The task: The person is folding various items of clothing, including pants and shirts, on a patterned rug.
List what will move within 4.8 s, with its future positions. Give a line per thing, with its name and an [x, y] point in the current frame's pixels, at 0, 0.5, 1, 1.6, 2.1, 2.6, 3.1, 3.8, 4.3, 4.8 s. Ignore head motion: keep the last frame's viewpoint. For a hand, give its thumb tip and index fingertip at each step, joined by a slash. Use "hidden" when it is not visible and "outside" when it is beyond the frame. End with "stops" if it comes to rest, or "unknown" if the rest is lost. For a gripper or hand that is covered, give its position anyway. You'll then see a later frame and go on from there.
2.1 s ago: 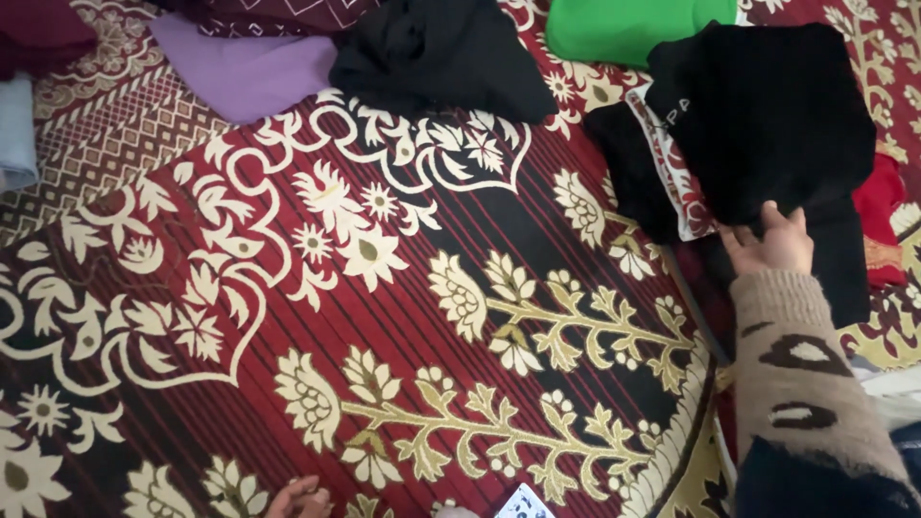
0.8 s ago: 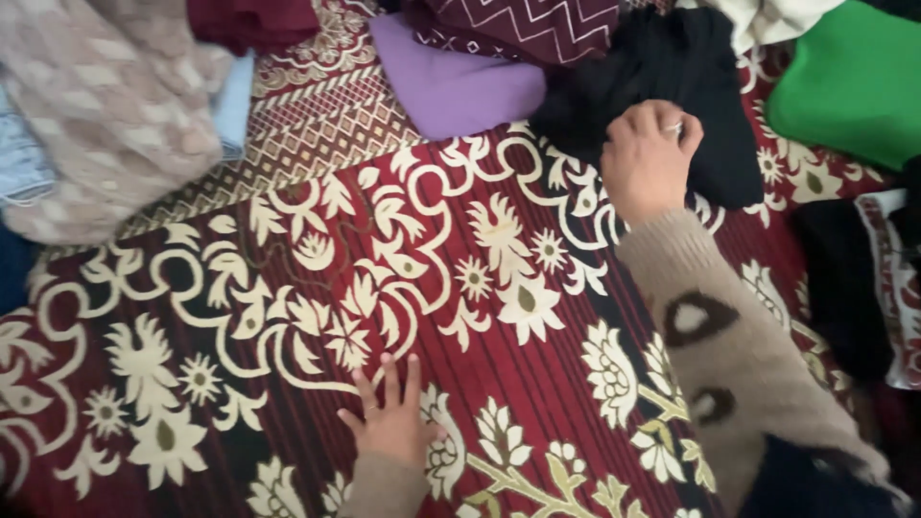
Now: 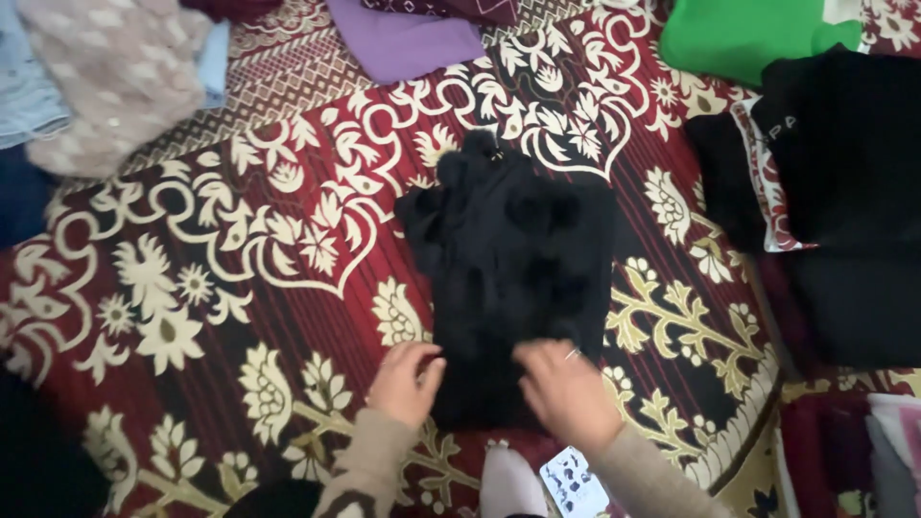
black scarf with pom-poms: [511, 281] [511, 281] [506, 277] [485, 303] [449, 315] [405, 335] [361, 352] [453, 327] [471, 245] [369, 219]
left hand: [438, 361]/[438, 350] [482, 361]/[461, 341] [420, 328]/[416, 324] [429, 318]/[415, 317] [85, 283]/[91, 288] [183, 296]/[150, 244] [6, 291]/outside [530, 419]/[528, 363] unknown
right hand: [525, 382]/[516, 352] [548, 386]/[561, 380] [491, 370]/[529, 345] [493, 436]/[521, 336] [866, 312]/[904, 315] [472, 426]/[469, 360] [585, 428]/[578, 400] [588, 351]/[568, 375] outside [771, 259]/[759, 223]

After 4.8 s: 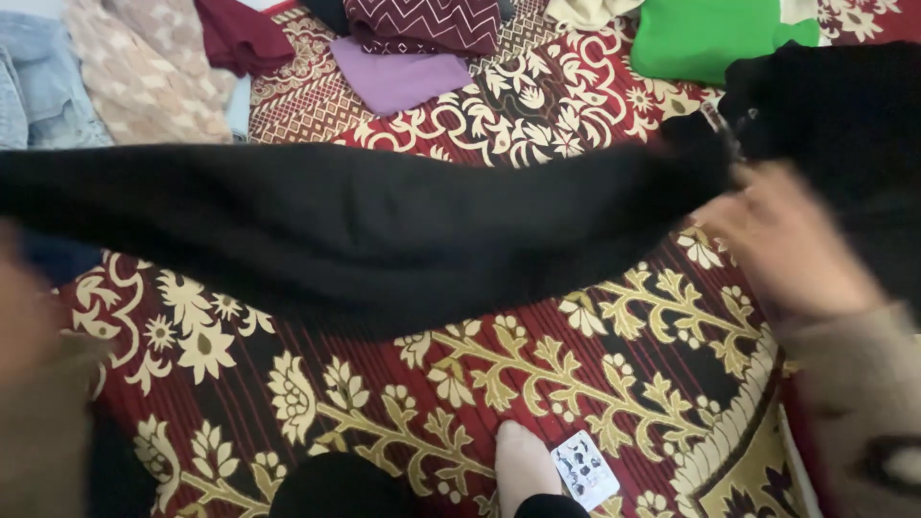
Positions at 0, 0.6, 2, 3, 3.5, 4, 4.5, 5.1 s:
black scarf with pom-poms: [374, 230] [506, 278] [505, 279] [576, 304] [514, 283] [514, 257] [490, 272] [453, 296]
right hand: [728, 229]/[713, 198] [597, 407]/[559, 382] [477, 355]/[477, 352] [848, 312]/[867, 306] [532, 293]/[577, 273] [771, 271]/[777, 255] unknown

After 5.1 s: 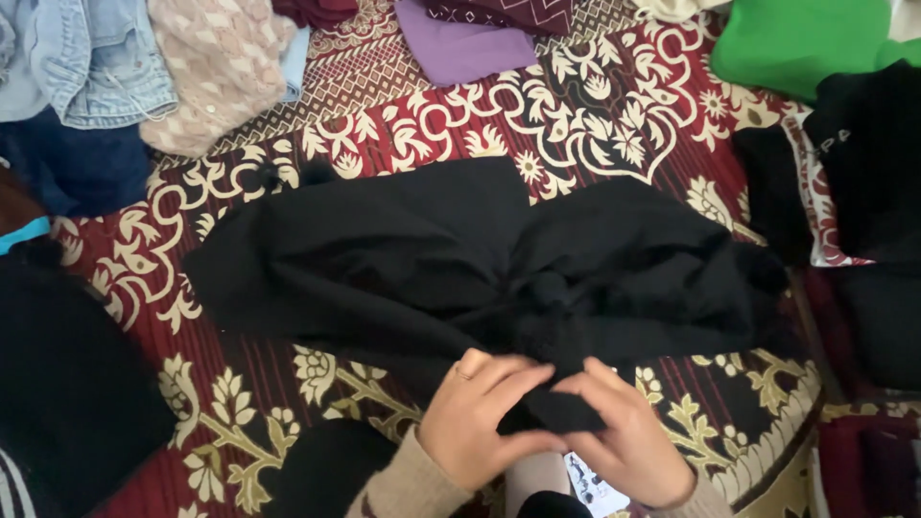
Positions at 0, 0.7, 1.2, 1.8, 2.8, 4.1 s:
black scarf with pom-poms: [504, 281] [545, 281] [545, 274] [545, 266] [613, 284] [585, 275]
left hand: [567, 445]/[550, 369] [375, 313]/[378, 319] [424, 324]/[420, 306] [530, 319]/[528, 323] [487, 330]/[502, 326] [525, 359]/[549, 349]
right hand: [558, 424]/[554, 395] [824, 366]/[816, 368] unknown

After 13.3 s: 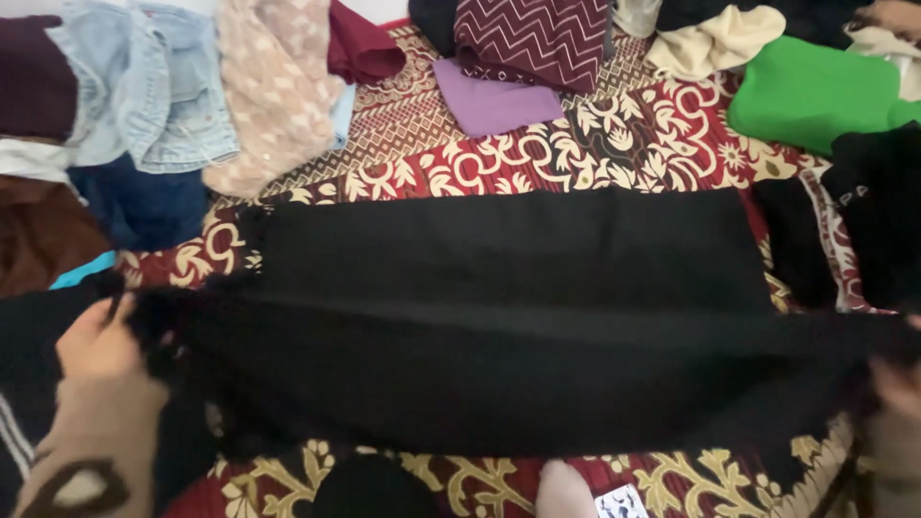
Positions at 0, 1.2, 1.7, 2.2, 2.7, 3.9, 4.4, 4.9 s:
black scarf with pom-poms: [497, 324] [480, 311] [496, 309] [490, 308] [507, 375] [524, 315] [631, 319] [696, 336]
left hand: [138, 296]/[141, 298] [282, 452]/[265, 414] [272, 392]/[230, 408] [273, 393]/[236, 399] unknown

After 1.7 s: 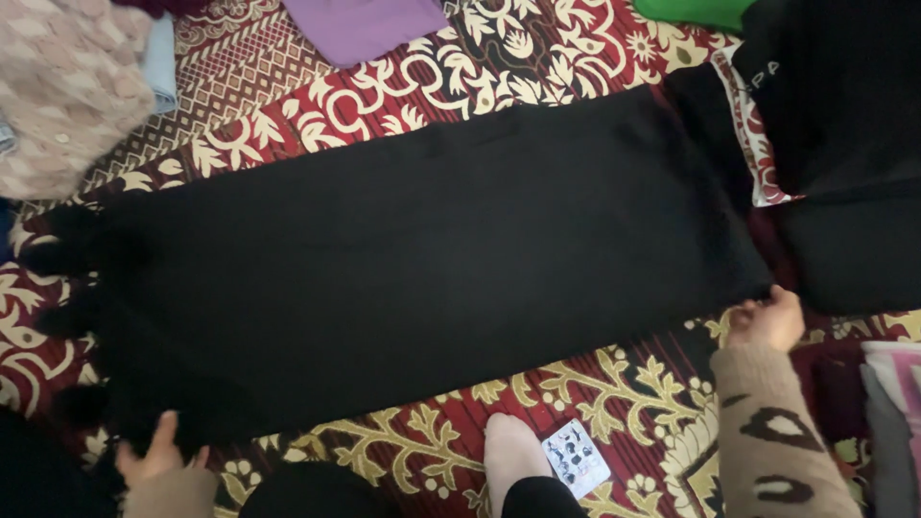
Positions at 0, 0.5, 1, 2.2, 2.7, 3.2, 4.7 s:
black scarf with pom-poms: [410, 266] [403, 267] [441, 329] [434, 272] [556, 248] [625, 250] [609, 265]
right hand: [766, 288]/[764, 284] [733, 300]/[733, 293] [837, 277]/[825, 259] [600, 278]/[595, 263] [655, 263]/[625, 243] [761, 249]/[788, 236] [615, 326]/[631, 304]

